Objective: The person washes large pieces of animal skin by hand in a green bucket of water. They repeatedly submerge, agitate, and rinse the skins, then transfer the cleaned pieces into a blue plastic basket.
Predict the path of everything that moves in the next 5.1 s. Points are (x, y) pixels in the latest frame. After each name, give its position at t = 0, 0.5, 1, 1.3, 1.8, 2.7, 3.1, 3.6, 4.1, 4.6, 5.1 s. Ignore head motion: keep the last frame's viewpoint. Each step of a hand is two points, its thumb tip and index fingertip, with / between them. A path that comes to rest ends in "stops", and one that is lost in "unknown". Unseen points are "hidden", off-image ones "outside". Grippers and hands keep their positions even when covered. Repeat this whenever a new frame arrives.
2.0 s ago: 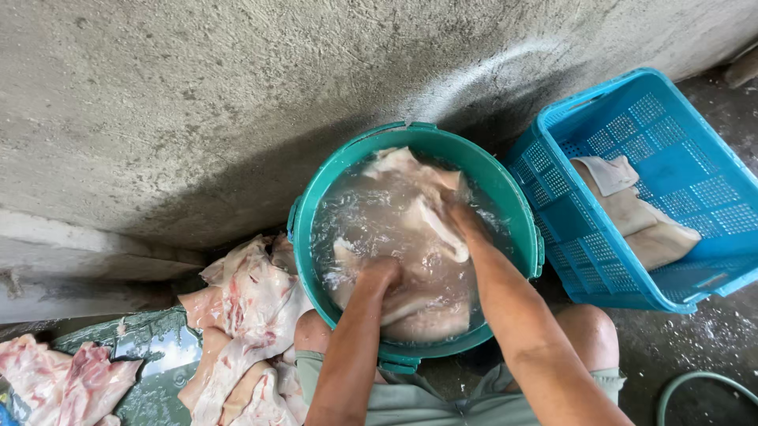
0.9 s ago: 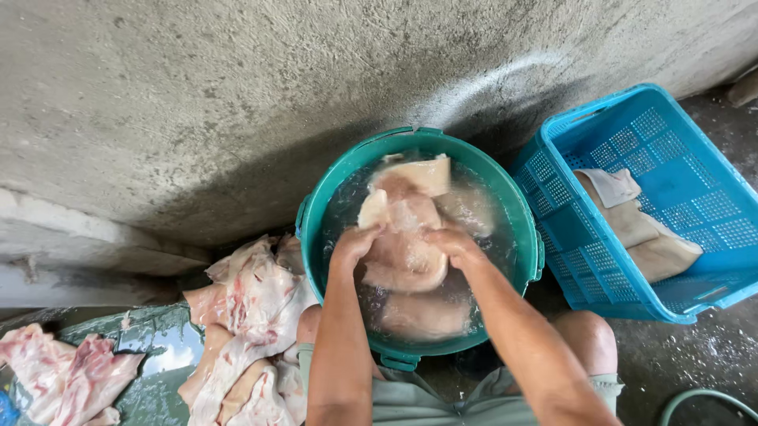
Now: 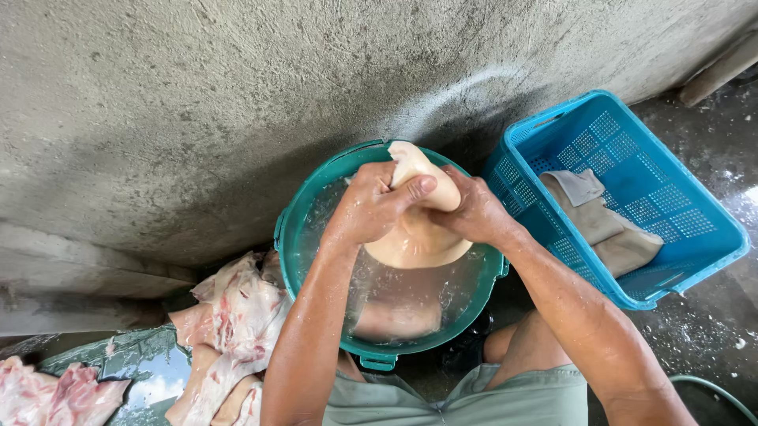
large folded animal skin: (418, 213) (484, 160) (500, 179) (463, 210) (433, 236) (444, 204) (427, 222) (402, 250) (547, 240) (729, 263) (646, 251)
small whitish animal skin: hidden hidden (391, 222) (339, 159) (417, 200) (421, 253) hidden hidden hidden hidden hidden
left hand: (432, 181)/(432, 180) (378, 209)/(378, 206) (390, 212)/(395, 204) (370, 199)/(370, 170) (411, 240)/(423, 224) (378, 246)/(394, 204) (436, 262)/(431, 222) (440, 262)/(433, 227) (533, 250)/(543, 216) outside (646, 224)/(683, 190)
right hand: (427, 215)/(432, 175) (504, 153)/(514, 100) (528, 155)/(550, 98) (471, 186)/(488, 145) (443, 211)/(446, 191) (457, 223)/(458, 162) (453, 251)/(444, 176) (472, 281)/(450, 219) (665, 275)/(695, 227) outside (690, 273)/(688, 270)

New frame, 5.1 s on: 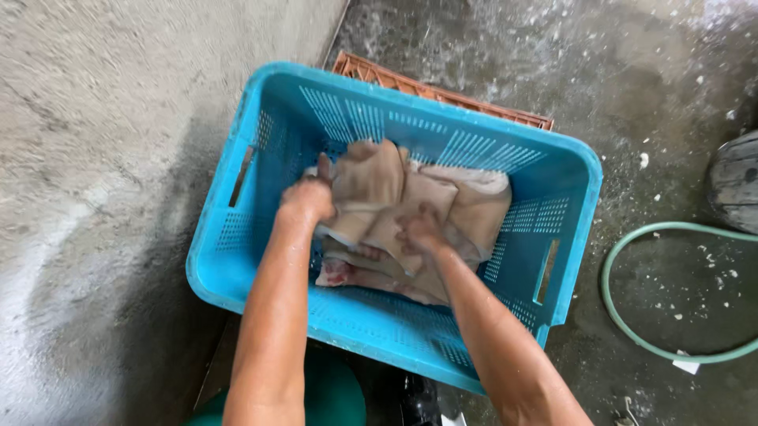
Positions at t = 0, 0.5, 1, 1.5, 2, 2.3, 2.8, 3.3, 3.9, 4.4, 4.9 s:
large folded animal skin: (373, 195) (276, 233) stops
left hand: (328, 211)/(318, 151) (352, 229)/(318, 169) outside outside outside outside outside outside outside outside outside
right hand: (397, 208)/(398, 198) (375, 208)/(385, 183) outside outside outside outside outside outside (173, 414)/(190, 401) outside/(148, 407) outside

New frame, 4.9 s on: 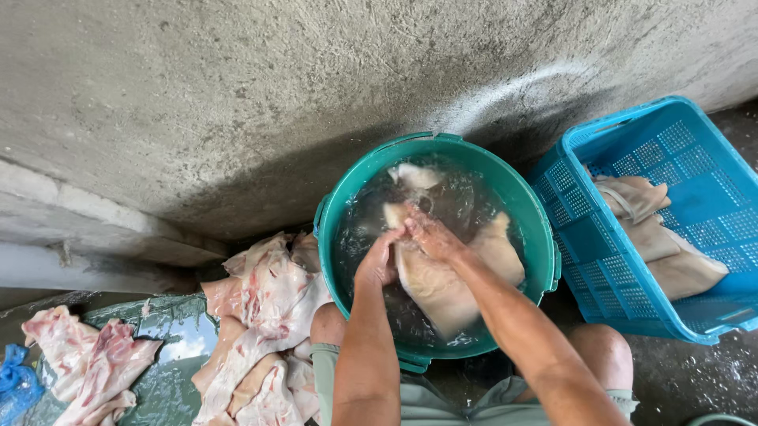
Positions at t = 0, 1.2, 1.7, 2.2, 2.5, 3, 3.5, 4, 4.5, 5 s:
broad rectangular animal skin: (450, 275) (437, 272) (443, 276) (450, 290) (444, 292) (445, 231) (435, 224) (445, 243) (481, 216) (468, 230)
left hand: (398, 230)/(411, 235) (384, 212)/(413, 226) (407, 234)/(402, 220) (406, 240)/(400, 231) (408, 227)/(407, 218) (426, 244)/(413, 243) (398, 255)/(387, 255) (386, 209)/(386, 202) (450, 262)/(507, 256) (426, 234)/(452, 219)
right hand: (406, 222)/(407, 205) (411, 224)/(422, 219) (423, 219)/(427, 213) (418, 246)/(410, 229) (421, 237)/(417, 229) (449, 190)/(474, 176) (410, 286)/(421, 265) (447, 242)/(455, 217) (501, 203)/(499, 161) (539, 233)/(547, 205)

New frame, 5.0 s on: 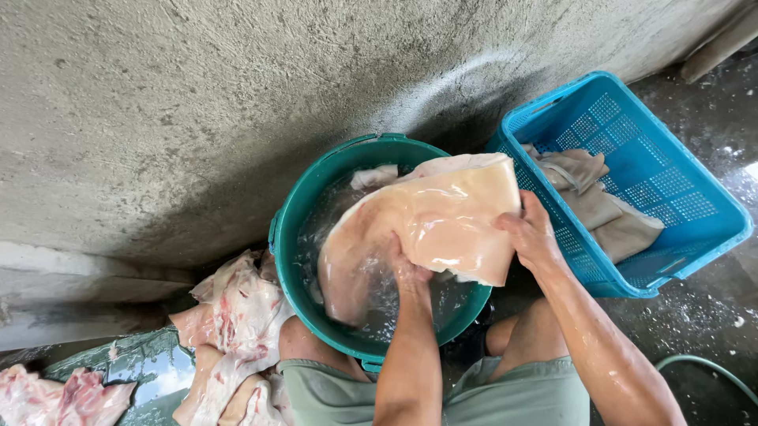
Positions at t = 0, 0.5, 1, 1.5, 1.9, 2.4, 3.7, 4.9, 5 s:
broad rectangular animal skin: (432, 225) (515, 164) (631, 189) outside outside (621, 251) stops
left hand: (391, 232)/(415, 215) (414, 189)/(431, 171) (540, 176)/(554, 161) outside outside (658, 299)/(622, 243) (364, 275)/(329, 255) (398, 256)/(387, 259) (396, 246)/(397, 251)
right hand: (495, 221)/(501, 194) (599, 179)/(609, 126) outside outside outside outside (406, 232)/(417, 207) (418, 235)/(421, 237) (394, 236)/(392, 242)

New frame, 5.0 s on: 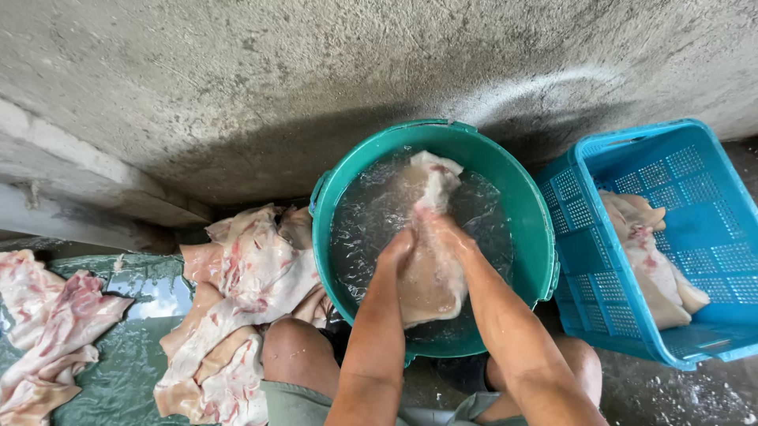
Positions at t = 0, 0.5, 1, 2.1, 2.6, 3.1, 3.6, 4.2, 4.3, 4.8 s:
long yellowish animal skin: (429, 266) (422, 246) (421, 271) (434, 229) (434, 252) (423, 221) (430, 267) (490, 192) (496, 180) (729, 236)
left hand: (418, 225)/(417, 230) (400, 205)/(380, 195) (414, 224)/(413, 219) (413, 225)/(393, 237) (411, 202)/(408, 219) (415, 222)/(404, 230) (416, 243)/(400, 231) (451, 270)/(436, 253) (457, 285)/(537, 275) (586, 197)/(612, 180)
right hand: (420, 214)/(416, 219) (445, 209)/(451, 216) (430, 246)/(434, 245) (438, 210)/(459, 193) (446, 211)/(455, 206) (425, 248)/(423, 207) (436, 253)/(433, 237) (513, 180)/(511, 172) (535, 165)/(528, 166) outside

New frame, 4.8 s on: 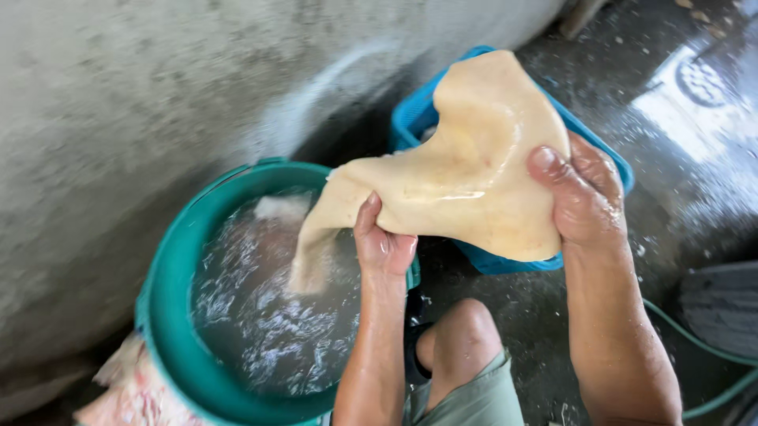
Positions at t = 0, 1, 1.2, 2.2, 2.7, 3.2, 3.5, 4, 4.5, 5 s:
long yellowish animal skin: (462, 178) (645, 190) (581, 212) (462, 234) stops
pinkish-white animal skin: (281, 209) (281, 209) (281, 209) (281, 209) (281, 209) (281, 209) (281, 209) (259, 300) (283, 253) (267, 292)
left hand: (373, 197)/(384, 173) (642, 151)/(643, 131) (588, 187)/(562, 184) (402, 225)/(359, 186) (240, 348)/(192, 327) (291, 357)/(277, 332) (268, 338)/(252, 316) (257, 323)/(223, 305) (278, 305)/(268, 287) (265, 295)/(263, 305)
right hand: (543, 154)/(522, 123) (743, 244)/(714, 233) (674, 257)/(685, 262) (409, 230)/(406, 212) (268, 335)/(263, 312) (334, 351)/(333, 332) (317, 254)/(327, 240) (260, 313)/(249, 302) (281, 199)/(269, 203) (303, 322)/(295, 307)

